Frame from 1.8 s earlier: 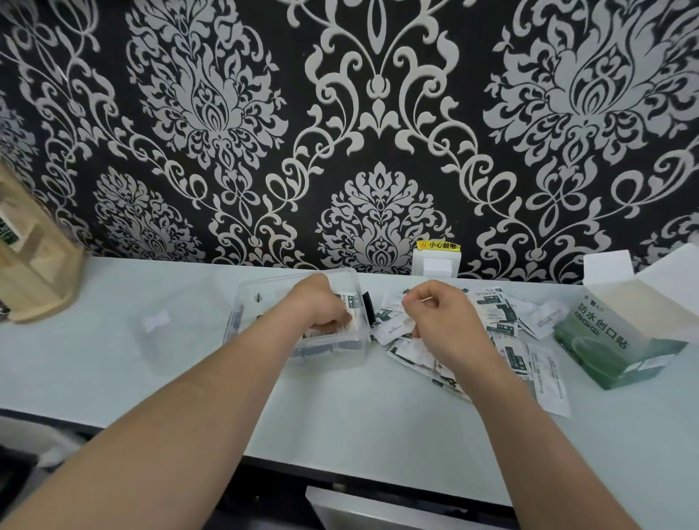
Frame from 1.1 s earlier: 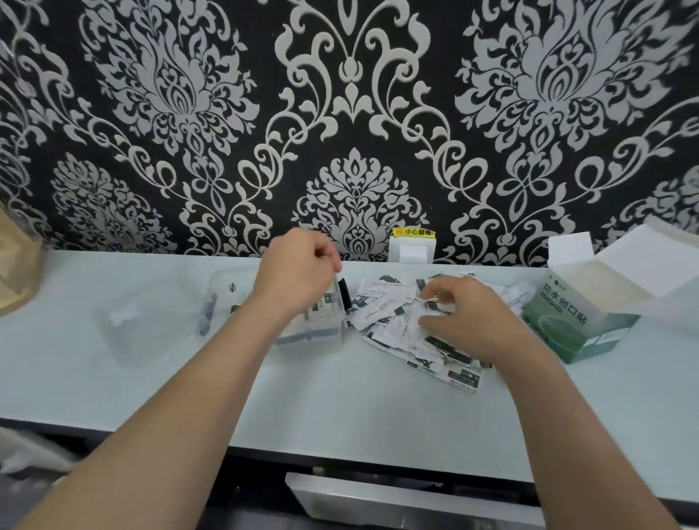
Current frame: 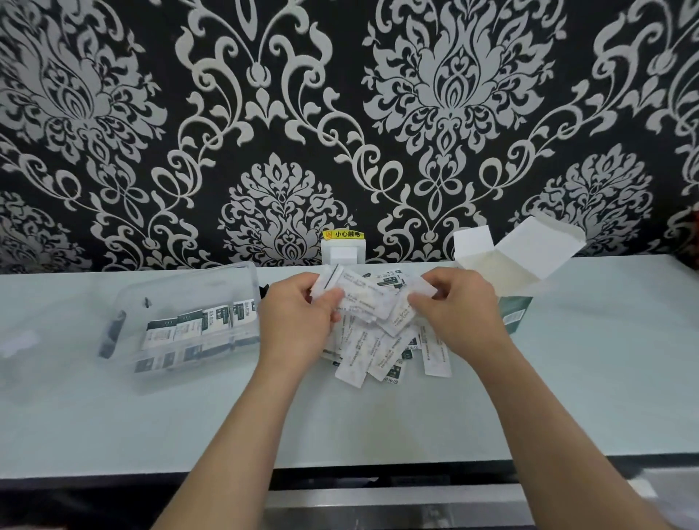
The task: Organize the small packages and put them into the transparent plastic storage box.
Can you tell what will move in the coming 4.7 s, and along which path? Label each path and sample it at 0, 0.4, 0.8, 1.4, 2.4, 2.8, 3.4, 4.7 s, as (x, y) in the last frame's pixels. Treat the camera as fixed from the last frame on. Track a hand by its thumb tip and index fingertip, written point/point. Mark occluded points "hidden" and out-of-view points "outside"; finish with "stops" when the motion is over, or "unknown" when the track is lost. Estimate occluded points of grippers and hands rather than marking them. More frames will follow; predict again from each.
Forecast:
stack of white and green bandage packets: (377, 297) (374, 311) (369, 301) (370, 316) (357, 315) (399, 315) (410, 319) (351, 273)
left hand: (337, 288)/(344, 291) (362, 302)/(366, 287) (340, 284)/(352, 270) (346, 292)/(348, 290) (327, 255)/(353, 283) (365, 363)/(358, 329) (396, 355)/(367, 329) (316, 262)/(321, 249)
right hand: (414, 292)/(412, 294) (377, 282)/(363, 293) (373, 283)/(353, 287) (368, 303)/(361, 308) (346, 312)/(360, 316) (386, 308)/(401, 309) (396, 305)/(414, 309) (348, 280)/(361, 283)

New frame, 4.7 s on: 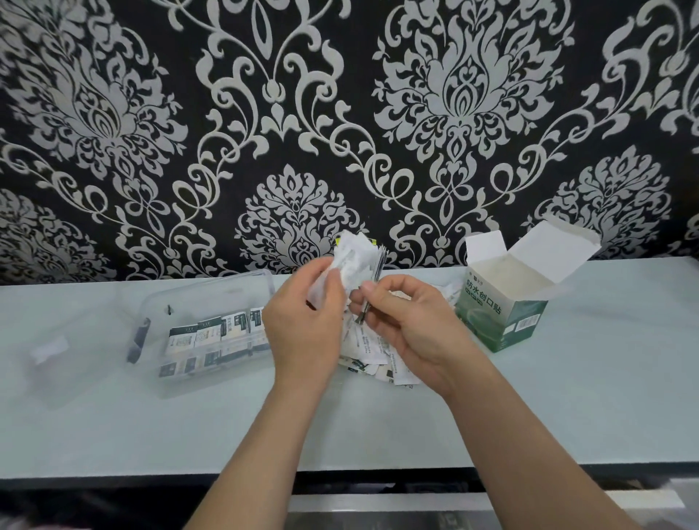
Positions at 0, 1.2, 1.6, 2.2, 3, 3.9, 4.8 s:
stack of white and green bandage packets: (366, 280) (343, 327) (328, 305) (259, 324) (173, 331) hidden (165, 339)
left hand: (332, 270)/(336, 257) (336, 320)/(343, 303) (331, 261)/(325, 269) (255, 263)/(261, 284) (152, 321)/(168, 295) (156, 334)/(158, 316) (367, 366)/(351, 334)
right hand: (362, 286)/(376, 289) (351, 320)/(337, 317) (329, 312)/(314, 316) (244, 313)/(244, 322) (191, 339)/(189, 329) (201, 313)/(192, 311) (383, 366)/(379, 323)

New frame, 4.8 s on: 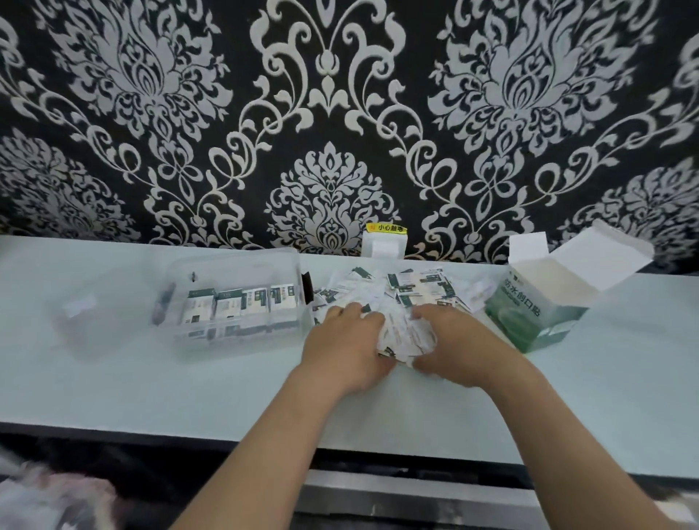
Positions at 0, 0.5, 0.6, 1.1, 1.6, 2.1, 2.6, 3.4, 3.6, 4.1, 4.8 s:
stack of white and green bandage packets: (402, 333) (397, 335) (392, 333) (389, 327) (383, 294) (386, 301) (407, 322) (392, 313) (409, 311) (405, 311) (458, 315)
left hand: (397, 354)/(381, 320) (376, 340)/(389, 299) (373, 349)/(376, 302) (376, 340)/(385, 303) (373, 292)/(367, 307) (376, 317)/(384, 297) (417, 321)/(428, 307) (372, 285)/(374, 309) (401, 304)/(410, 278) (385, 317)/(412, 277) (420, 343)/(423, 345)
right hand: (414, 356)/(411, 313) (396, 356)/(400, 320) (395, 350)/(395, 318) (398, 332)/(382, 313) (388, 300)/(379, 300) (403, 293)/(389, 301) (404, 337)/(384, 328) (394, 310)/(385, 314) (399, 304)/(396, 314) (413, 298)/(402, 301) (476, 314)/(466, 306)

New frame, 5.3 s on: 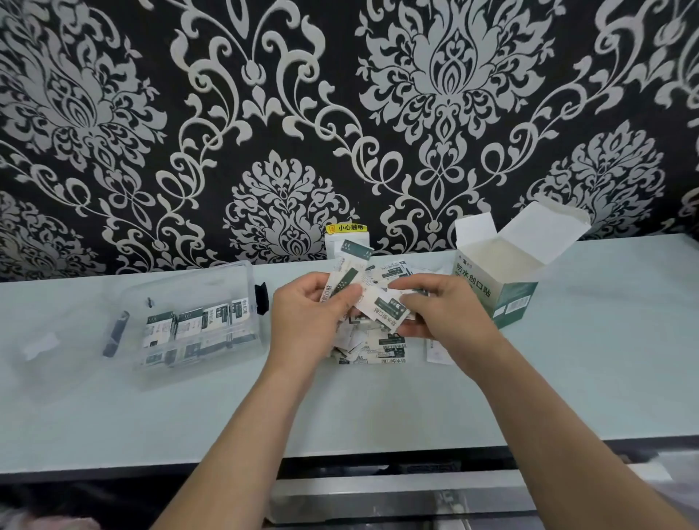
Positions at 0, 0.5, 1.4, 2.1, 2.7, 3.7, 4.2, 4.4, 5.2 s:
stack of white and green bandage packets: (380, 305) (354, 288) (350, 300) (297, 331) (286, 335) (186, 296) (180, 326) stops
left hand: (358, 287)/(354, 278) (344, 278)/(337, 279) (341, 302)/(339, 286) (259, 259)/(258, 304) (317, 369)/(304, 268) (134, 292)/(144, 278) (141, 335)/(156, 327) (146, 336)/(153, 324) (347, 355)/(338, 313)
right hand: (404, 302)/(389, 292) (369, 284)/(360, 284) (369, 265)/(351, 289) (265, 313)/(278, 327) (258, 311)/(259, 321) (163, 313)/(177, 300) (197, 313)/(186, 314) (195, 309)/(185, 308) (351, 337)/(357, 297)

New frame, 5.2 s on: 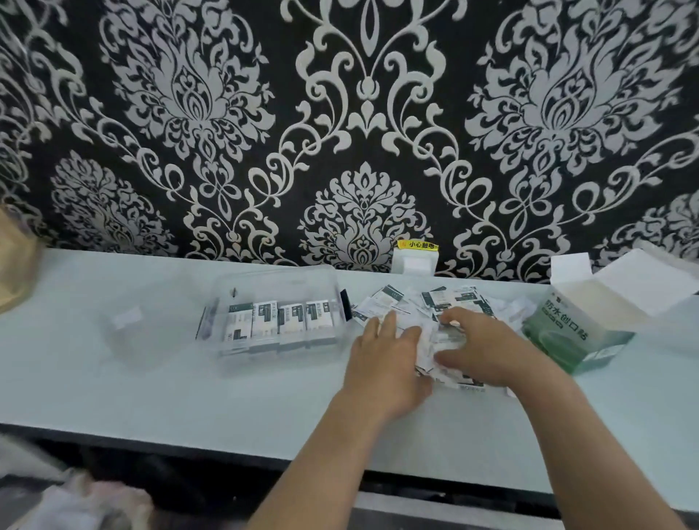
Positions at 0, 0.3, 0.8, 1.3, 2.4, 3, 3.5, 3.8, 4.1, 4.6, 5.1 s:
stack of white and green bandage packets: (442, 352) (446, 357) (451, 338) (427, 303) (432, 318) (437, 329) (484, 311) (493, 320) (503, 321) (514, 340) (508, 359)
left hand: (428, 376)/(416, 331) (428, 365)/(422, 341) (413, 315)/(420, 307) (410, 296)/(420, 294) (394, 303)/(410, 289) (401, 307)/(412, 298) (430, 351)/(420, 320) (456, 395)/(430, 332) (468, 361)/(461, 344) (485, 318)/(502, 311) (519, 343)/(517, 302)
right hand: (434, 358)/(436, 318) (460, 387)/(449, 334) (481, 359)/(463, 333) (444, 320)/(434, 313) (443, 325)/(449, 325) (452, 313)/(438, 323) (472, 308)/(457, 328) (479, 334)/(479, 344) (494, 330)/(494, 340) (509, 323)/(492, 333) (486, 323)/(467, 326)

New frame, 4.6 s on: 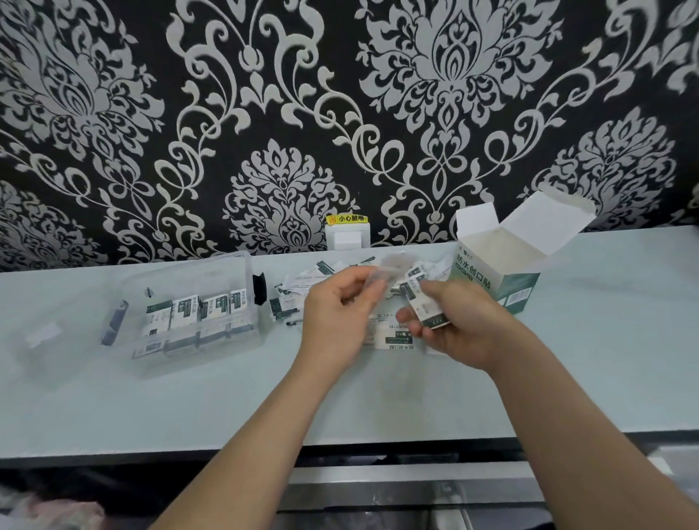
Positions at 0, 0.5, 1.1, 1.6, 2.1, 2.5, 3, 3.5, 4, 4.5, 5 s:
stack of white and green bandage packets: (423, 298) (407, 317) (369, 293) (398, 303) (404, 315) (435, 291) (434, 286) (396, 273) (387, 258) (387, 250) (390, 248)
small bunch of bandage packets: hidden hidden hidden hidden hidden (395, 331) (380, 286) (328, 257) (360, 286) (344, 275) (350, 283)
left hand: (384, 280)/(394, 271) (405, 300)/(406, 260) (405, 332)/(394, 271) (368, 349)/(362, 325) (390, 310)/(406, 276) (402, 343)/(392, 306) (389, 270)/(391, 261) (331, 235)/(348, 243) (369, 275)/(376, 271) (337, 269)/(325, 251) (338, 266)/(355, 283)
right hand: (417, 282)/(403, 294) (389, 286)/(374, 291) (357, 300)/(343, 307) (406, 306)/(402, 315) (384, 283)/(369, 298) (431, 299)/(430, 311) (419, 295)/(421, 299) (371, 295)/(374, 285) (374, 274)/(363, 269) (360, 272)/(358, 265) (369, 268)/(367, 262)

